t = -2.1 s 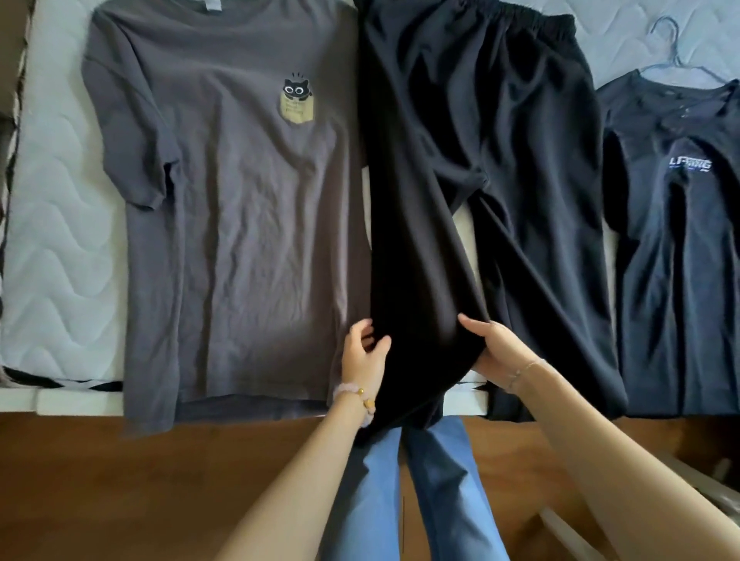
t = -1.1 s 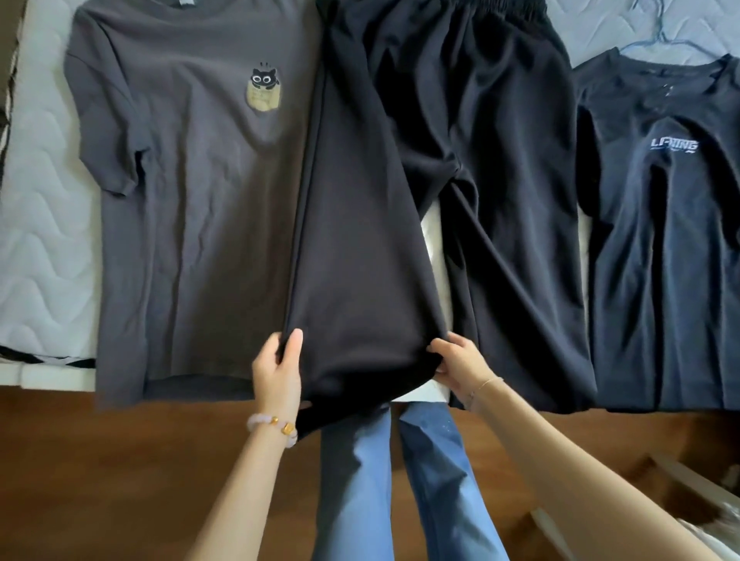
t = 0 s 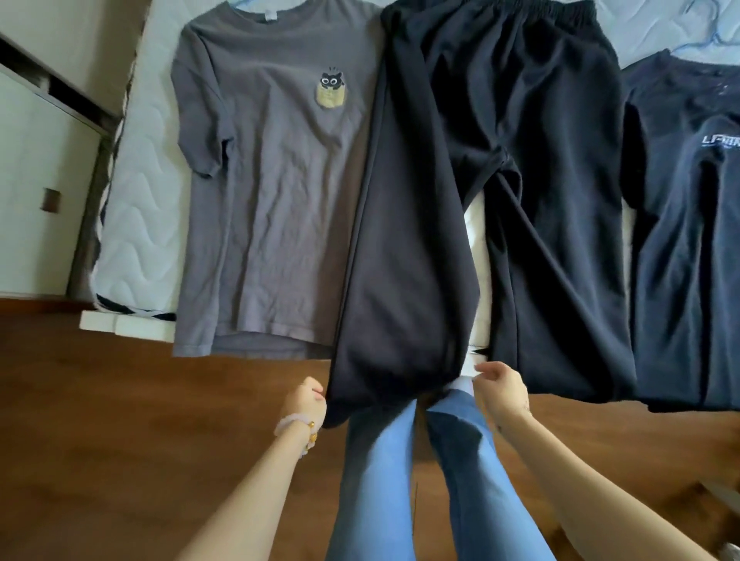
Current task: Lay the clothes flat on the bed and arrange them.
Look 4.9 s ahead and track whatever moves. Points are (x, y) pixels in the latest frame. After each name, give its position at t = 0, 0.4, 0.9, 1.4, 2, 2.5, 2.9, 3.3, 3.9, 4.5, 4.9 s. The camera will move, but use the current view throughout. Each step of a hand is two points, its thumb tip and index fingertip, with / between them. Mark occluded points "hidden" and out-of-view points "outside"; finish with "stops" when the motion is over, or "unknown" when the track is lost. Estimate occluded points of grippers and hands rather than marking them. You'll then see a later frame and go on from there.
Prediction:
grey cat T-shirt on a hanger: (277, 179) (277, 179) (280, 179) (260, 178) (277, 184) (279, 181) (273, 174) (267, 156) (242, 140) (275, 163) (246, 140)
left hand: (316, 398)/(322, 395) (224, 322)/(233, 316) (216, 276)/(209, 273) (150, 277)/(146, 283) (160, 118)/(178, 123) (177, 91)/(184, 105) (119, 52)/(124, 65) (129, 71)/(130, 70) (131, 132)/(141, 118) (188, 201)/(178, 179) (97, 113)/(99, 120)
right hand: (480, 381)/(471, 367) (349, 320)/(346, 310) (297, 328)/(304, 320) (301, 310)/(309, 306) (290, 235)/(299, 221) (266, 167)/(277, 141) (244, 142)/(253, 131) (176, 66)/(178, 50) (176, 68)/(173, 68) (207, 126)/(198, 114) (129, 39)/(138, 38)

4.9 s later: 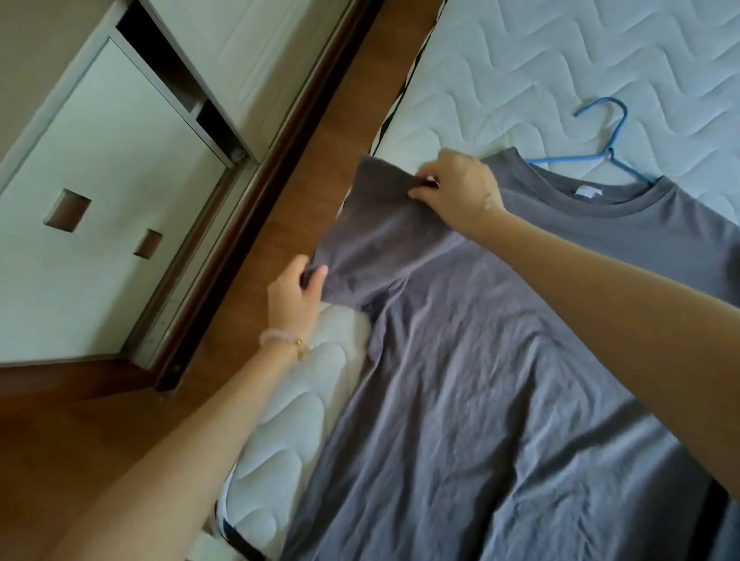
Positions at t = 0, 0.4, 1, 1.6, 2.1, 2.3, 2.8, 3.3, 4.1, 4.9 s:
grey cat T-shirt on a hanger: (526, 376) (525, 371) (523, 364) (508, 355) (516, 378) (510, 400) (496, 386) (505, 373) (506, 349) (461, 353)
left hand: (320, 260)/(310, 260) (302, 262)/(297, 269) (349, 179)/(332, 180) (292, 178)/(289, 186) (337, 240)/(332, 216) (366, 333)/(356, 303) (291, 540)/(273, 524) outside/(277, 552) outside outside
right hand: (410, 181)/(413, 174) (448, 184)/(442, 153) (478, 179)/(469, 152) (484, 153)/(472, 138) (530, 288)/(522, 253) (556, 416)/(551, 384) outside outside outside outside

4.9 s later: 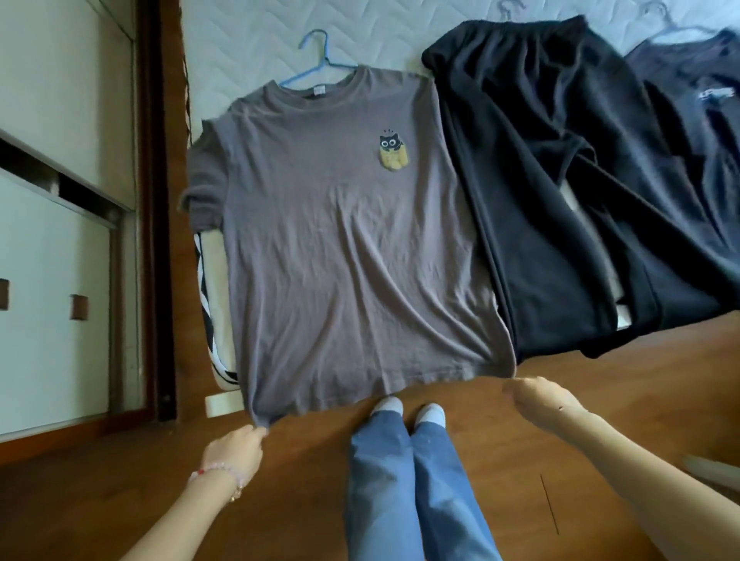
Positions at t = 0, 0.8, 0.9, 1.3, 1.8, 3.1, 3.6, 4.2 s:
grey cat T-shirt on a hanger: (347, 231) (308, 223) (308, 223) (308, 223) (308, 223) hidden hidden hidden
left hand: (258, 437)/(271, 431) (556, 411)/(580, 429) (580, 412)/(607, 430) (647, 355)/(671, 370) outside outside outside outside
right hand: (523, 396)/(499, 388) outside outside outside outside outside outside outside

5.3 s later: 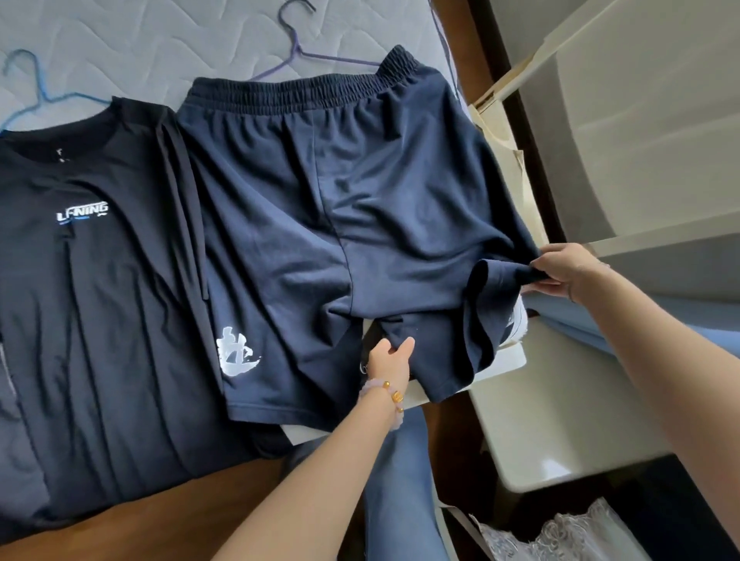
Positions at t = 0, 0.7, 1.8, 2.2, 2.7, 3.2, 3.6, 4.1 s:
navy shorts on a hanger: (353, 237) (352, 245) (357, 233) (361, 232) (358, 251) (349, 257) (357, 262) (367, 210)
left hand: (412, 341)/(410, 352) (377, 372)/(373, 371) (287, 368)/(278, 368) (294, 350)/(302, 350) (202, 417)/(198, 425) (178, 239)/(183, 223) (214, 124)/(197, 117) (220, 57)/(212, 49)
right hand: (535, 272)/(525, 262) (548, 290)/(549, 276) (410, 328)/(383, 332) (414, 336)/(393, 331) (374, 401)/(380, 416) (416, 215)/(417, 204) (409, 96)/(430, 81) (454, 12)/(455, 3)

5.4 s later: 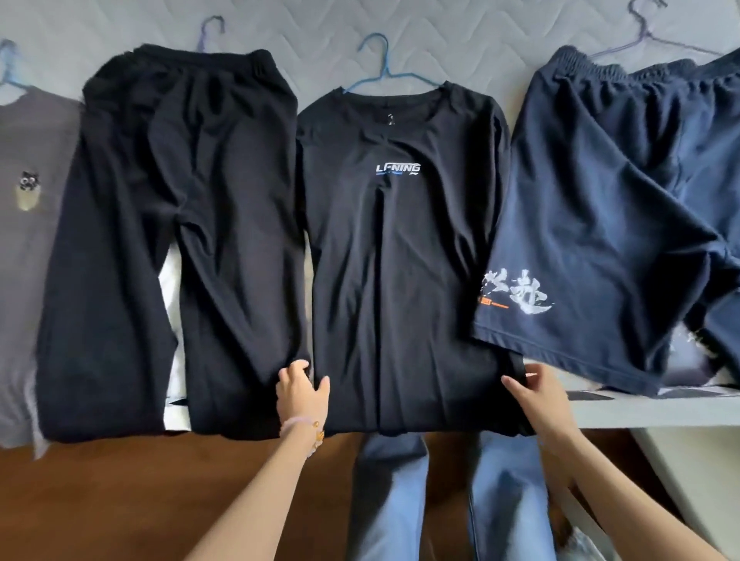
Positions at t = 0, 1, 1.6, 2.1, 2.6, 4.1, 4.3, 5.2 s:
black Li-Ning T-shirt on a hanger: (405, 260) (407, 267) (404, 266) (401, 263) (398, 258) (391, 265) (392, 264) (402, 226)
left hand: (324, 379)/(305, 367) (318, 402)/(318, 407) (303, 265)/(310, 259) (329, 177)/(331, 204) (318, 189)/(333, 195) (306, 141)/(304, 128) (308, 139)/(300, 132) (311, 59)/(304, 63)
right hand: (502, 378)/(510, 380) (544, 416)/(549, 433) (462, 288)/(457, 273) (459, 278)/(454, 255) (477, 221)/(479, 197) (496, 133)/(499, 111) (495, 135)/(502, 119) (502, 71)/(500, 80)

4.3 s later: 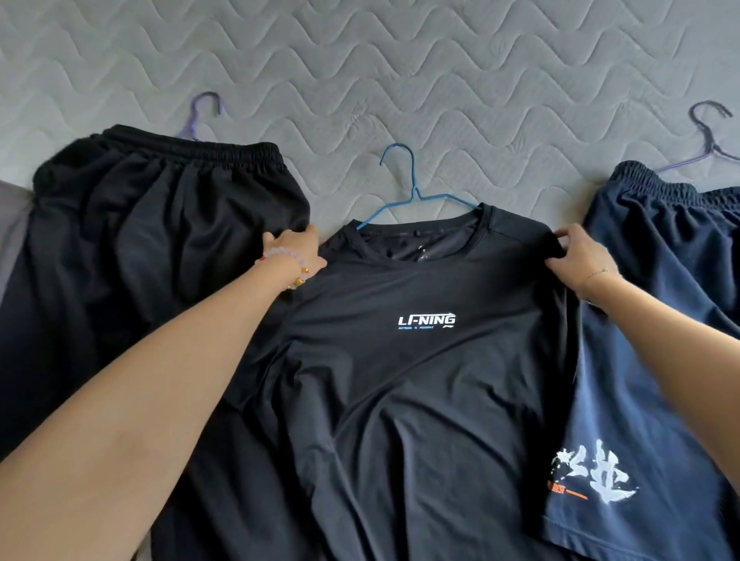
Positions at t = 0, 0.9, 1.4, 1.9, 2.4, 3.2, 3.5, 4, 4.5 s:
black Li-Ning T-shirt on a hanger: (422, 405) (434, 356) (434, 313) (428, 307) (422, 357) stops
left hand: (321, 251)/(309, 237) (327, 161)/(317, 161) (319, 139)/(315, 145) (313, 138)/(311, 135) (345, 261)/(343, 233) outside outside outside (623, 372)/(655, 363)
right hand: (550, 260)/(555, 237) (555, 182)/(548, 188) (550, 140)/(544, 145) (551, 135)/(550, 136) (580, 308)/(571, 291) outside outside outside outside

